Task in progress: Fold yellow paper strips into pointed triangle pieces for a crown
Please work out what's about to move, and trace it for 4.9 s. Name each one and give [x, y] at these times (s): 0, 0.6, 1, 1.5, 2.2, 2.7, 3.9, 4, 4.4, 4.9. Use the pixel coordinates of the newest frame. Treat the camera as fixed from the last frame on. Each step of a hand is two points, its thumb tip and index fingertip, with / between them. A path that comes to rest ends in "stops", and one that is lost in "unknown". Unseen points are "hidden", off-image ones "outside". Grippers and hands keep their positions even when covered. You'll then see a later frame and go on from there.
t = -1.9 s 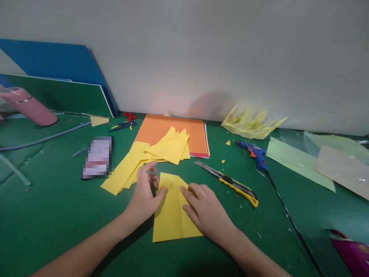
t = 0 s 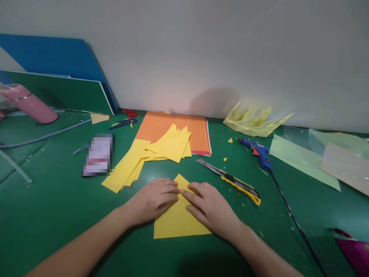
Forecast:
left hand: [175, 199]/[180, 202] [175, 199]/[180, 202] [175, 199]/[179, 203] [175, 200]/[179, 203] [170, 192]/[179, 189] [168, 191]/[177, 191] [156, 202]/[158, 212] [157, 203]/[157, 213] [171, 190]/[175, 190] [167, 191]/[177, 190]
right hand: [187, 204]/[181, 193] [186, 205]/[179, 195] [186, 204]/[179, 195] [186, 205]/[178, 196] [186, 204]/[179, 196] [186, 205]/[179, 197] [186, 205]/[179, 197] [186, 205]/[179, 197] [186, 205]/[178, 197] [193, 191]/[194, 187]

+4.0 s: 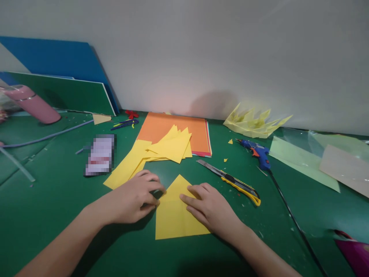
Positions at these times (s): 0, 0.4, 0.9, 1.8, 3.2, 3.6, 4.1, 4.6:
left hand: [158, 203]/[158, 213] [171, 190]/[176, 191] [168, 191]/[178, 190] [170, 198]/[186, 194] [171, 197]/[184, 191] [170, 198]/[184, 193] [171, 198]/[185, 192] [173, 198]/[187, 185]
right hand: [187, 205]/[179, 197] [186, 205]/[179, 197] [194, 192]/[194, 187] [200, 185]/[193, 184] [199, 182]/[194, 181] [197, 190]/[191, 189] stops

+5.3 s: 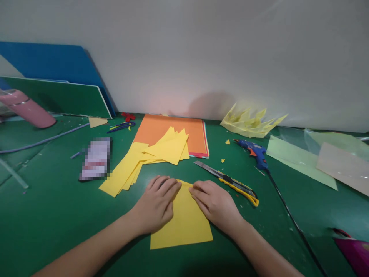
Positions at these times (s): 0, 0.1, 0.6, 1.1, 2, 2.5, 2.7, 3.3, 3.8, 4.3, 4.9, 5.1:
left hand: [171, 199]/[181, 187] [170, 199]/[182, 187] [170, 200]/[183, 186] [171, 200]/[185, 186] [170, 200]/[187, 188] [170, 201]/[186, 189] [170, 201]/[185, 189] [169, 200]/[182, 187] [176, 206]/[178, 185] [166, 183]/[165, 178] stops
right hand: [194, 193]/[189, 192] [194, 193]/[189, 192] [195, 193]/[189, 192] [195, 193]/[190, 192] [192, 191]/[184, 182] [204, 193]/[194, 188] [208, 190]/[202, 194] [192, 194]/[188, 192] [191, 197]/[182, 190] [194, 198]/[184, 188] [195, 198]/[179, 185] [195, 199]/[178, 185]

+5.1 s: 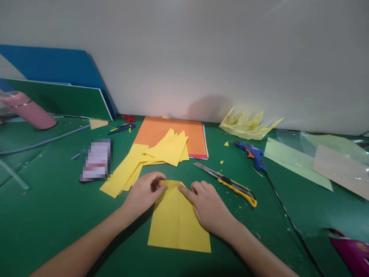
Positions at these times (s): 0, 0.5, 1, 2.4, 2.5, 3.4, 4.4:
left hand: [164, 185]/[164, 182] [166, 190]/[170, 195] [165, 192]/[172, 196] [162, 193]/[169, 199] [162, 193]/[169, 198] unknown
right hand: [195, 200]/[178, 187] [195, 200]/[178, 186] [195, 200]/[178, 185] [196, 199]/[179, 184] [196, 199]/[179, 184] [196, 199]/[179, 183] [198, 199]/[183, 179]

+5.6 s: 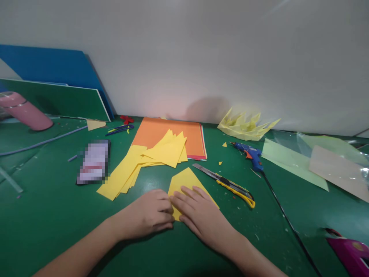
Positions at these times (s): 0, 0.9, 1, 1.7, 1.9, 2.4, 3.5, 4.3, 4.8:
yellow paper sheet: [184, 189] [184, 196] [185, 196] [184, 202] [184, 202] [185, 202] [182, 194] [180, 202] [178, 203]
left hand: [175, 222]/[173, 224] [177, 223]/[182, 227] [178, 229]/[182, 227] [184, 234]/[191, 236] [184, 237]/[193, 236] [188, 226]/[188, 232] [180, 218]/[186, 218] [180, 218]/[179, 185] [181, 219]/[179, 184]
right hand: [180, 213]/[169, 199] [192, 198]/[196, 178] [193, 195]/[194, 180] [197, 189]/[197, 180] [194, 192]/[194, 181] [201, 188]/[204, 171] [199, 184]/[197, 170] [190, 195]/[181, 196] [190, 203]/[179, 200]

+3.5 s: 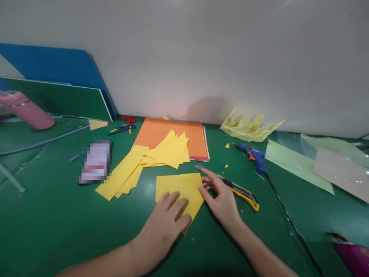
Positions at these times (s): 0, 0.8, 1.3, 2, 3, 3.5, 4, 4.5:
yellow paper sheet: [184, 195] [182, 204] [180, 204] [180, 205] [180, 205] [181, 206] [181, 206] [184, 204]
left hand: [182, 220]/[189, 219] [182, 219]/[181, 186] [183, 220]/[181, 185] [183, 221]/[182, 184] [183, 221]/[183, 191] [182, 221]/[183, 196] stops
right hand: [202, 185]/[200, 171] [193, 196]/[183, 197] [193, 204]/[181, 201] [192, 205]/[180, 201] [192, 205]/[180, 202] [193, 196]/[182, 195] [190, 192]/[181, 191] [201, 193]/[197, 196]

